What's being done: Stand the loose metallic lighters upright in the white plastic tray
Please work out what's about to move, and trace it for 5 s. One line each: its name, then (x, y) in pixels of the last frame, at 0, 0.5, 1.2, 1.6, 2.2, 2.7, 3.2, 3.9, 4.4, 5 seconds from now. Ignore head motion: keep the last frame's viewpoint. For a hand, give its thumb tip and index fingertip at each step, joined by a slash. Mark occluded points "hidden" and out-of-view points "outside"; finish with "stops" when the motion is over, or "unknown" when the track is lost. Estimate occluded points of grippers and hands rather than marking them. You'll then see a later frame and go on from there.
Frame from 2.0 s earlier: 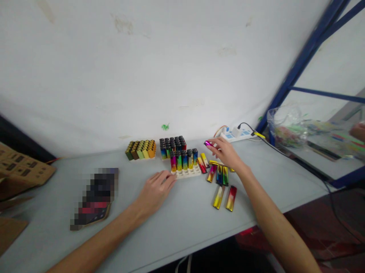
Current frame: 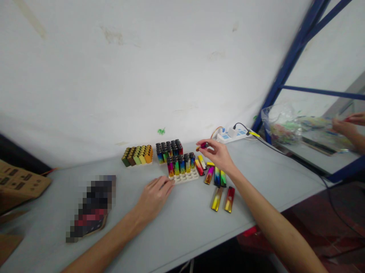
pink and gold lighter: (202, 146) (197, 160) (194, 165) (191, 161) stops
silver and gold lighter: (202, 162) (202, 162) (202, 162) (202, 162) (200, 159) (204, 151) (196, 152) (182, 166) (170, 173) (170, 173)
left hand: (171, 185)/(173, 185) (171, 185)/(173, 185) (172, 185)/(174, 185) (172, 185)/(173, 185) (171, 184)/(174, 182) (171, 183)/(173, 179) (172, 181)/(172, 177) (172, 181)/(174, 178) (172, 184)/(174, 187) (172, 184)/(173, 188)
right hand: (200, 150)/(198, 145) (196, 159)/(197, 158) (191, 167)/(195, 160) (201, 159)/(201, 157) (201, 160)/(198, 156) (204, 151)/(200, 147) (197, 152)/(194, 146) (182, 165)/(184, 163) (175, 172)/(176, 170) (171, 172)/(176, 169)

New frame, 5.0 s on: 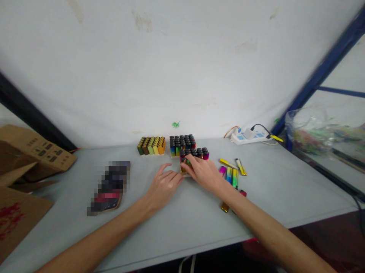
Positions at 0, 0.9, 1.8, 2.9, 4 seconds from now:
red and gold lighter: (211, 167) (211, 167) (217, 150) (194, 164) (190, 162)
left hand: (182, 176)/(183, 180) (182, 172)/(182, 170) (182, 175)/(182, 173) (186, 180)/(186, 181) (182, 175)/(183, 175)
right hand: (182, 166)/(187, 163) (211, 159)/(213, 157) (214, 147)/(213, 148) (192, 162)/(196, 165) (221, 147)/(221, 148)

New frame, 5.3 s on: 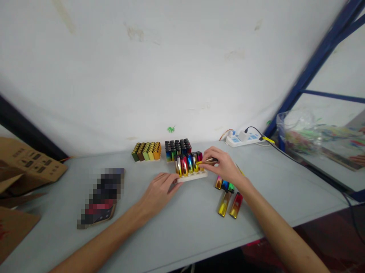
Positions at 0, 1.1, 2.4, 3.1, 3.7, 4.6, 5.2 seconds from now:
silver and gold lighter: (206, 163) (193, 167) (191, 169) stops
pink and gold lighter: (219, 182) (219, 182) (219, 182) (207, 179) (208, 161) (198, 170) (197, 167)
right hand: (199, 166)/(204, 165) (195, 165)/(189, 160) (222, 178)/(219, 170) (210, 180)/(210, 175) (211, 159)/(208, 152) (199, 168)/(195, 164) (230, 156)/(228, 152)

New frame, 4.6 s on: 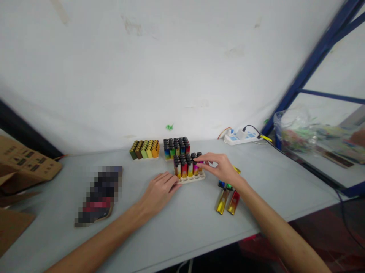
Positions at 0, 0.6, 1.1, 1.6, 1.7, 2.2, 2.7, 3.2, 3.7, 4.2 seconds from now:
silver and gold lighter: (236, 170) (236, 170) (229, 161) (215, 159) (214, 158) (206, 163) (204, 163) (201, 163) stops
right hand: (198, 166)/(194, 161) (229, 153)/(227, 150) (223, 160)/(224, 162) (212, 156)/(207, 149) (213, 155)/(209, 150) (202, 158)/(209, 158) (200, 162)/(205, 155) (202, 162)/(198, 156) (214, 149)/(211, 150) (223, 179)/(218, 169)

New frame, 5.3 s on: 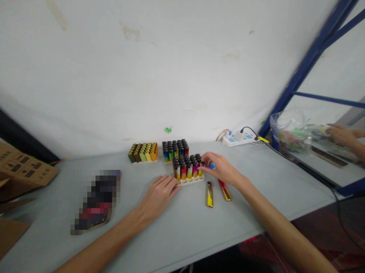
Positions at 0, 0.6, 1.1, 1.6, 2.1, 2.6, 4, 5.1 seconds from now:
blue and gold lighter: (210, 165) hidden hidden hidden hidden (213, 165) (178, 163) (178, 169)
right hand: (199, 170)/(202, 165) (201, 167)/(207, 164) (195, 169)/(205, 165) (193, 168)/(202, 163) (198, 168)/(205, 168) (211, 160)/(209, 164) (178, 163)/(178, 153) (167, 167)/(179, 161)

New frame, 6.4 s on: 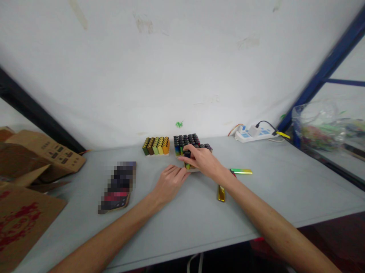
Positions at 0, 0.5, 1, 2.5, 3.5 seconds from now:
silver and gold lighter: (221, 192) (221, 192) (221, 192) (194, 166) (193, 165)
left hand: (189, 172)/(184, 178) (190, 172)/(185, 178) (189, 172)/(188, 155) (188, 174)/(193, 156) (187, 174)/(193, 156)
right hand: (179, 159)/(184, 152) (200, 148)/(199, 141) (216, 143)/(213, 141) (194, 169)/(190, 166) (230, 176)/(229, 170)

